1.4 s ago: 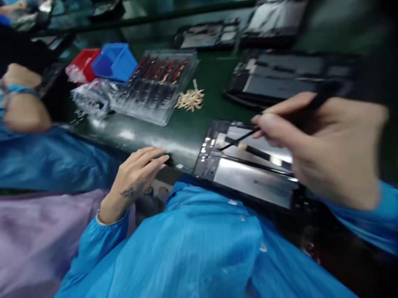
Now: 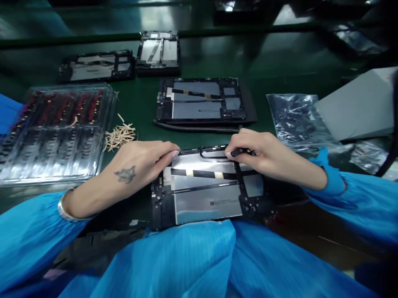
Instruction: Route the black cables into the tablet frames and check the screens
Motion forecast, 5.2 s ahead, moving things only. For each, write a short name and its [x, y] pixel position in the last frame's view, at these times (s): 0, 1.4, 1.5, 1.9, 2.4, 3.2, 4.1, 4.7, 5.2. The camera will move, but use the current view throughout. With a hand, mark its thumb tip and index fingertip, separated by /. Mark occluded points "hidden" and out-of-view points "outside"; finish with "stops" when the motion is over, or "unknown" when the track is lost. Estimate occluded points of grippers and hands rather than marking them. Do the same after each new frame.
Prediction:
black tweezers: [241, 151] [241, 150] [242, 149] [241, 148] [238, 150] [232, 235] outside [334, 166] [328, 164]
open-backed black tablet: [208, 187] [208, 187] [208, 187] [208, 187] [208, 187] [205, 185] [397, 59] [248, 145] [247, 146]
thin black flex cable: [208, 154] [214, 154] [215, 153] [217, 151] [217, 152] [219, 150] hidden hidden hidden
left hand: [175, 155]/[177, 151] [193, 165]/[197, 159] [195, 164]/[200, 158] [194, 166]/[205, 157] [192, 165]/[207, 159] [216, 143]/[207, 149] [224, 118]/[202, 124] [207, 117]/[189, 140] [210, 119]/[190, 138]
right hand: [230, 153]/[230, 160] [232, 152]/[234, 157] [231, 152]/[234, 157] [231, 151]/[235, 155] [233, 151]/[236, 155] [235, 268]/[196, 208] [382, 149]/[376, 149] [300, 142]/[292, 131] [294, 140]/[284, 130]

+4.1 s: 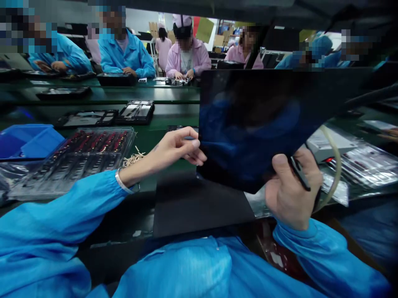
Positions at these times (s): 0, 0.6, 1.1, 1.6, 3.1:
black tweezers: [298, 173] [267, 169] [265, 168] [243, 209] [239, 162]
open-backed black tablet: [264, 124] [224, 163] [223, 164] [203, 191] hidden
black foam pad: [199, 203] [199, 203] [199, 203] [209, 197] hidden
left hand: [205, 142]/[196, 146] [199, 145]/[189, 158] [200, 146]/[189, 157] [187, 156]/[187, 145] unknown
right hand: [274, 156]/[276, 158] [249, 158]/[245, 153] [247, 157]/[241, 152] [212, 212]/[204, 215] [233, 165]/[227, 148]

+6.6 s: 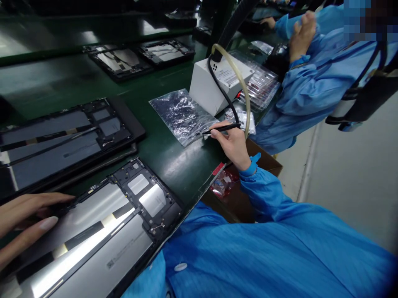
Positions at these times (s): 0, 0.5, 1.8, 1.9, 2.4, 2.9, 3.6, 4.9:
black tweezers: [222, 128] [280, 136] [110, 162] [76, 167] [61, 180] [65, 182] [65, 182] [68, 177]
open-backed black tablet: hidden [97, 244] [88, 264] [84, 264] [61, 297] stops
right hand: [212, 129]/[209, 129] [287, 132]/[264, 133] unknown

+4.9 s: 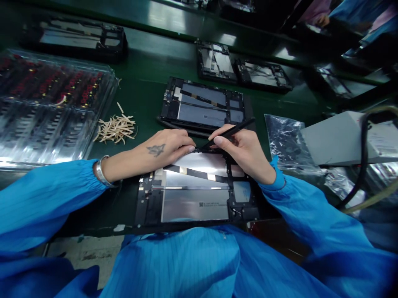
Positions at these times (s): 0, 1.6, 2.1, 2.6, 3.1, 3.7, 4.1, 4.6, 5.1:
black tweezers: [226, 133] [241, 132] [216, 140] [246, 133] [230, 147] [227, 139] [230, 137] [229, 146] [233, 147]
thin black flex cable: hidden hidden hidden [216, 132] [212, 134] [182, 134] [194, 134] [202, 140] [204, 134]
beige adhesive backing strip: hidden hidden hidden [216, 110] [196, 121] [176, 131] [187, 127] [194, 125] [202, 123]
left hand: [195, 149]/[194, 149] [50, 66]/[34, 68] [184, 134]/[194, 130] [210, 181]/[214, 182] [201, 140]/[198, 139] [114, 118]/[116, 122] [188, 130]/[191, 119] [197, 124]/[200, 123] [211, 138]/[198, 139]
right hand: [212, 137]/[210, 141] [222, 131]/[217, 128] [207, 125]/[196, 146] [218, 134]/[209, 141] [209, 143]/[202, 148] [201, 143]/[202, 150] [202, 139]/[200, 143] [200, 142]/[198, 149] [205, 140]/[201, 145]

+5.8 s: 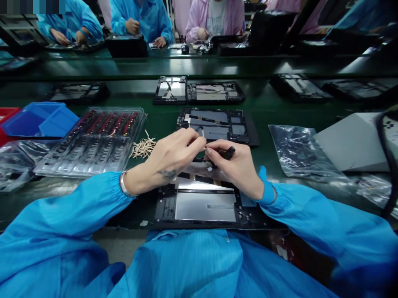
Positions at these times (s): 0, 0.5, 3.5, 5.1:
black tweezers: [226, 154] [227, 155] [231, 173] [262, 138]
thin black flex cable: [205, 147] [203, 150] [203, 160] [241, 118]
left hand: [202, 150]/[200, 148] [200, 149]/[201, 153] [158, 214]/[155, 201] unknown
right hand: [206, 149]/[203, 153] [202, 153]/[202, 159] [204, 163]/[205, 169] [245, 131]/[244, 137]

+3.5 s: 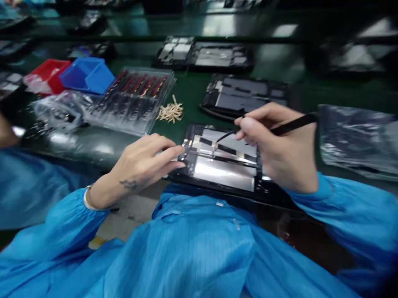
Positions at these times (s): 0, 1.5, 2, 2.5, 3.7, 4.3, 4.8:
black tweezers: [274, 131] [318, 108] [313, 106] [348, 103] [281, 141] [281, 142] [284, 139]
open-backed black tablet: [175, 51] [175, 51] [202, 42] [231, 31] [252, 88] stops
thin black flex cable: [241, 116] [294, 83] [302, 79] [297, 74] [246, 137] stops
right hand: [242, 119]/[241, 126] [296, 98]/[290, 106] [296, 98]/[290, 102] [311, 93]/[308, 100] [269, 141]/[270, 145] [269, 142]/[268, 146] [265, 137]/[267, 142]

